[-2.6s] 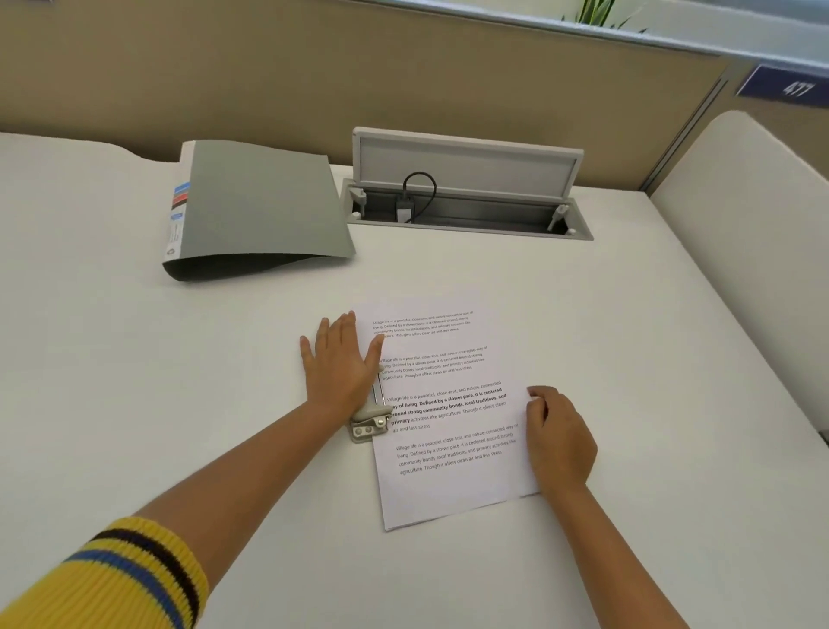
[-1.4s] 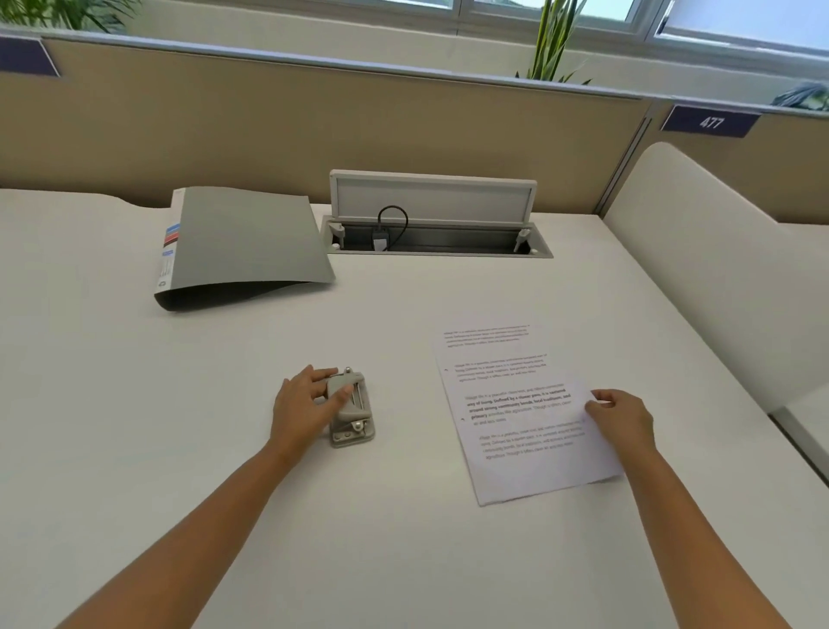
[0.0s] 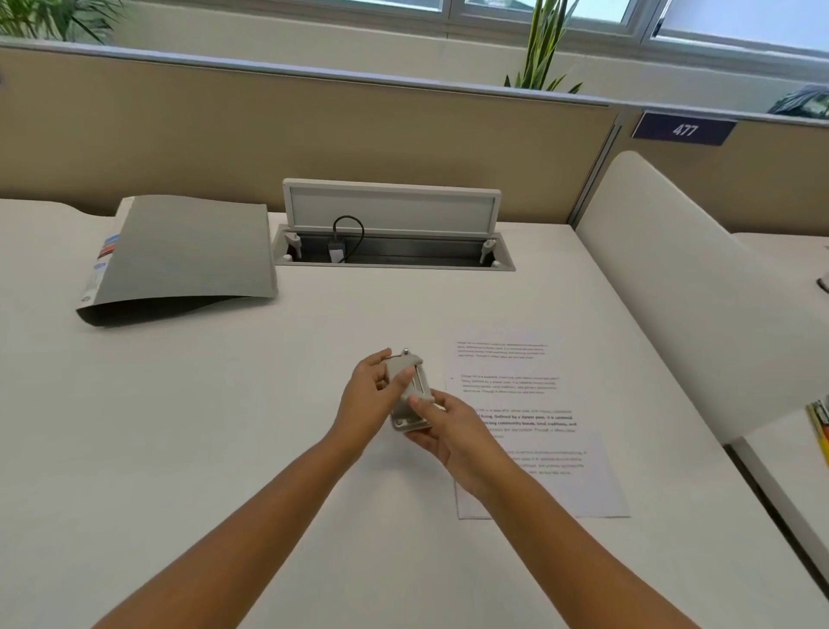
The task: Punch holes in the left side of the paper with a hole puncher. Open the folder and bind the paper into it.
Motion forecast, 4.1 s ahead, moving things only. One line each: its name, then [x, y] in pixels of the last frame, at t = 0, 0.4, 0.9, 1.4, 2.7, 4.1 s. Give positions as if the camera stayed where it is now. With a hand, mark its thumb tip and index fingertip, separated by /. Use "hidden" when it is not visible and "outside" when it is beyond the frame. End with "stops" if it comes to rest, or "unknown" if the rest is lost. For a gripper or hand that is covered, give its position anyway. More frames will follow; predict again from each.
grey metal hole puncher: [408, 389] [528, 302] [541, 266] stops
grey ring binder folder: [181, 254] [181, 254] [181, 254] [181, 254] [181, 254] [239, 336]
left hand: [412, 364]/[409, 355] [418, 398]/[393, 365] [406, 394]/[389, 376] [414, 410]/[406, 400] [286, 402]/[283, 388] [159, 441]/[158, 394]
right hand: [410, 396]/[408, 392] [532, 303]/[527, 309] [539, 261]/[547, 272] [553, 327]/[580, 314] [380, 404]/[395, 368] [287, 424]/[309, 383]

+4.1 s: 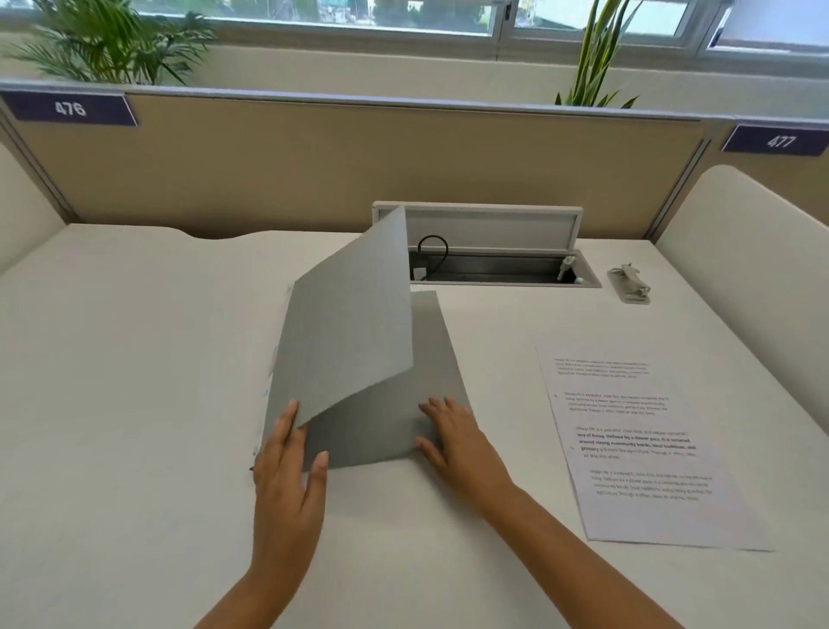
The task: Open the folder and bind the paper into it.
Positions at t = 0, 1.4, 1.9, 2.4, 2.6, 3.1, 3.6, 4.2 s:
grey ring binder folder: [356, 350] [302, 399] [300, 409] [296, 409] [299, 409] [290, 415] stops
printed white paper sheets: [630, 434] [630, 434] [630, 434] [630, 434] [630, 434] [630, 434] [630, 434] [613, 429]
left hand: [324, 450]/[309, 405] [314, 403]/[326, 402] [304, 399]/[308, 398] [270, 388]/[287, 397] [283, 389]/[291, 396] [511, 474]/[506, 445] [591, 522]/[574, 452] [595, 520]/[575, 452]
right hand: [419, 437]/[422, 397] [372, 463]/[375, 436] [325, 430]/[325, 417] [342, 436]/[327, 419] [343, 426]/[330, 405] [544, 436]/[539, 421] [698, 452]/[748, 466] [645, 451]/[671, 446]

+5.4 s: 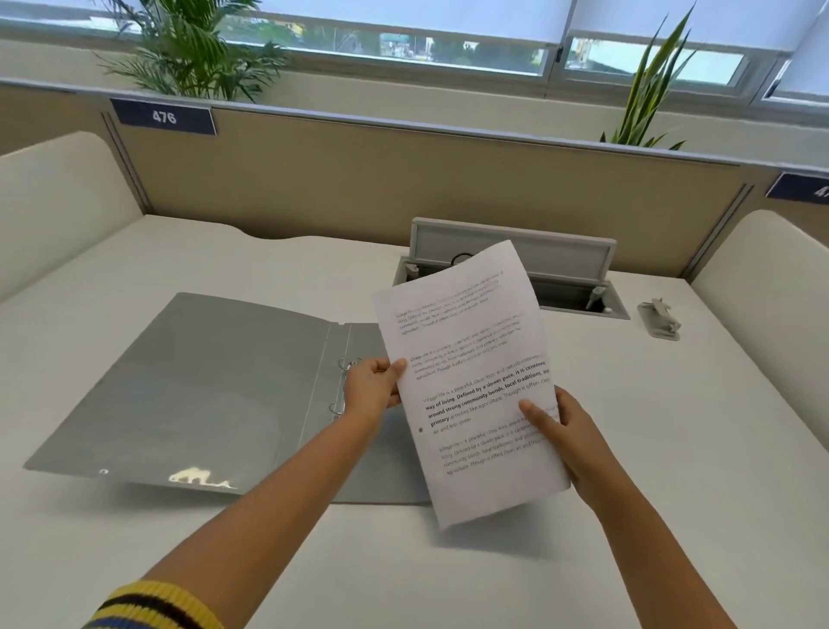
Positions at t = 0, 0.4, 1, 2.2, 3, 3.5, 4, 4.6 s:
printed white paper sheets: [471, 383] [438, 388] [413, 376] [415, 386] [459, 400] [451, 407] [444, 409] [445, 419]
left hand: [399, 360]/[400, 367] [371, 353]/[369, 369] [341, 348]/[340, 364] [356, 362]/[353, 366] [391, 367]/[388, 370] [375, 368]/[360, 371] [380, 416]/[373, 436] [373, 431]/[371, 439]
right hand: [519, 404]/[521, 384] [476, 401]/[494, 386] [446, 374]/[469, 359] [448, 381]/[472, 365] [498, 407]/[518, 398] [492, 399]/[511, 386] [480, 410]/[505, 392] [482, 424]/[518, 380]

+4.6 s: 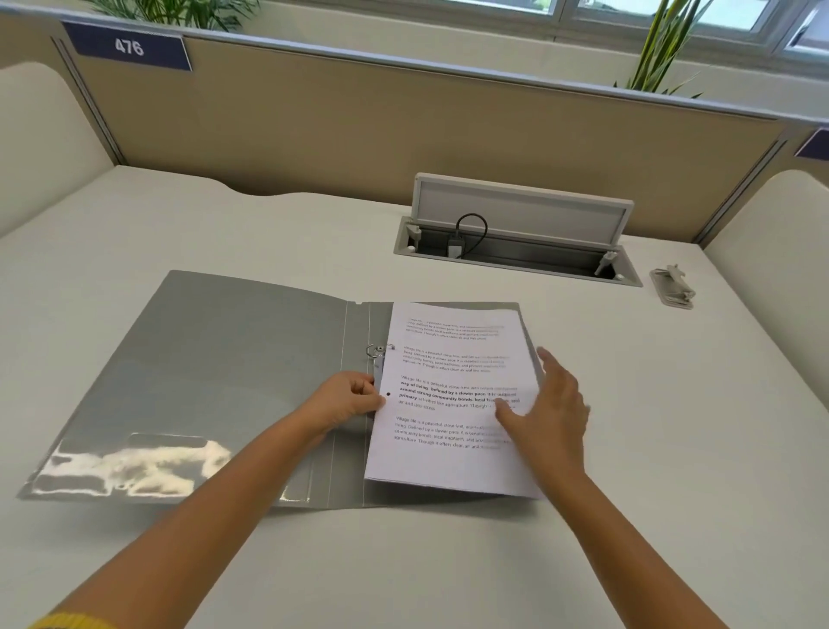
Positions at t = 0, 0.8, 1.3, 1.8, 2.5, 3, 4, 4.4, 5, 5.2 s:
printed white paper sheets: [457, 393] [453, 403] [448, 403] [455, 396] [476, 383] [482, 372] stops
left hand: [381, 405]/[380, 414] [388, 398]/[393, 400] [382, 401]/[383, 410] [387, 391]/[387, 404] [384, 403]/[381, 388] [366, 425]/[364, 392] [395, 422]/[377, 370] [399, 409]/[387, 359] [426, 406]/[416, 356] [423, 406]/[413, 358]
right hand: [497, 399]/[537, 353] [385, 396]/[388, 384] [385, 400]/[391, 382] [388, 394]/[392, 386] [409, 412]/[414, 387] [405, 419]/[401, 396] [391, 427]/[383, 391] [403, 414]/[401, 373] [505, 418]/[575, 385] [517, 417]/[588, 386]

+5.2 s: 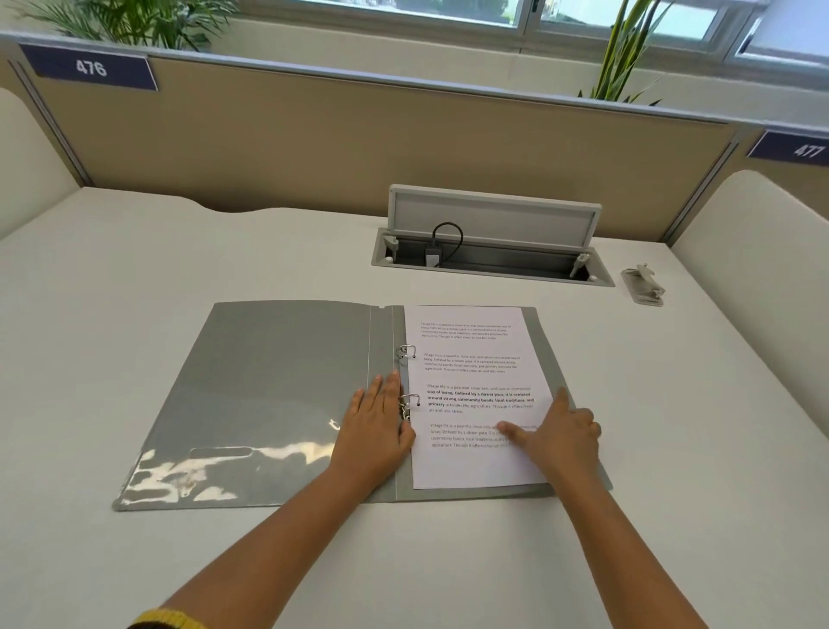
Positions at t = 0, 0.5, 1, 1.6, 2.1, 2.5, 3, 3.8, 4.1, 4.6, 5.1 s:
printed white paper sheets: [477, 392] [478, 393] [459, 380] [469, 383] [442, 395] [434, 396] [428, 388] [436, 384] [427, 389] [427, 397] [423, 387]
left hand: [405, 417]/[394, 369] [398, 414]/[397, 369] [473, 378]/[488, 389] [459, 394]/[471, 396] [291, 390]/[298, 404] [222, 386]/[223, 389] [453, 377]/[460, 374] [427, 393]/[438, 395] [325, 402]/[332, 410] [217, 407]/[223, 418] [438, 393]/[447, 389]
right hand: [499, 422]/[567, 387] [527, 411]/[544, 376] [462, 409]/[469, 373] [501, 411]/[497, 380] [585, 400]/[522, 396] [556, 385]/[517, 382] [451, 420]/[458, 365] [449, 412]/[470, 367] [526, 420]/[516, 385] [541, 427]/[529, 399] [464, 427]/[455, 390]

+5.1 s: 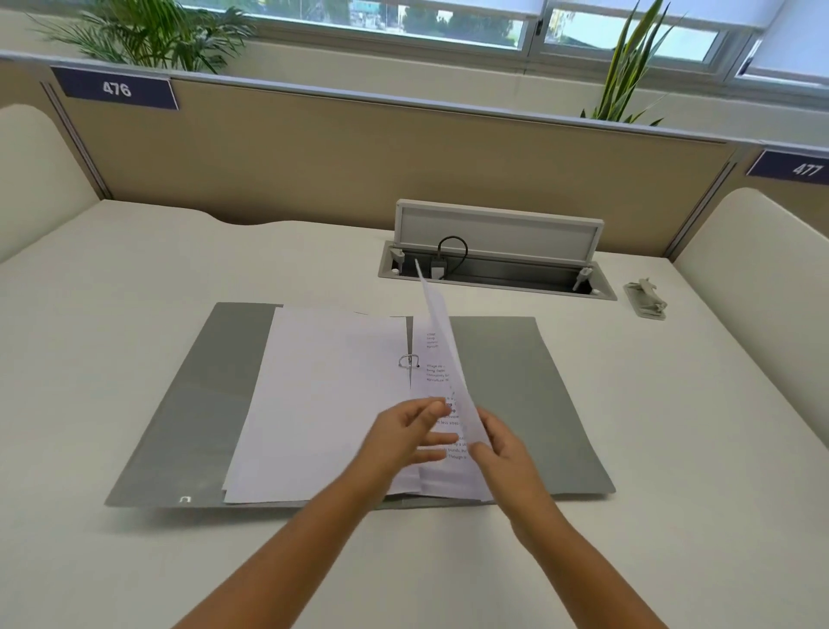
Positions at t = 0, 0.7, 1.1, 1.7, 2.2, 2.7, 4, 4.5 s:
printed white paper sheets: [427, 396] [432, 394] [424, 394] [428, 398] [410, 403] [423, 403] [459, 399] [454, 398]
left hand: [443, 401]/[451, 398] [443, 404]/[451, 403] [406, 410]/[406, 426] [413, 405]/[411, 421] [261, 406]/[255, 429] [257, 425]/[258, 425] [331, 403]/[340, 440] [329, 405]/[344, 435]
right hand: [468, 435]/[459, 399] [461, 424]/[455, 400] [477, 427]/[488, 399] [554, 409]/[526, 383] [559, 398]/[576, 376] [493, 448]/[511, 410] [324, 481]/[340, 425] [404, 429]/[405, 437]

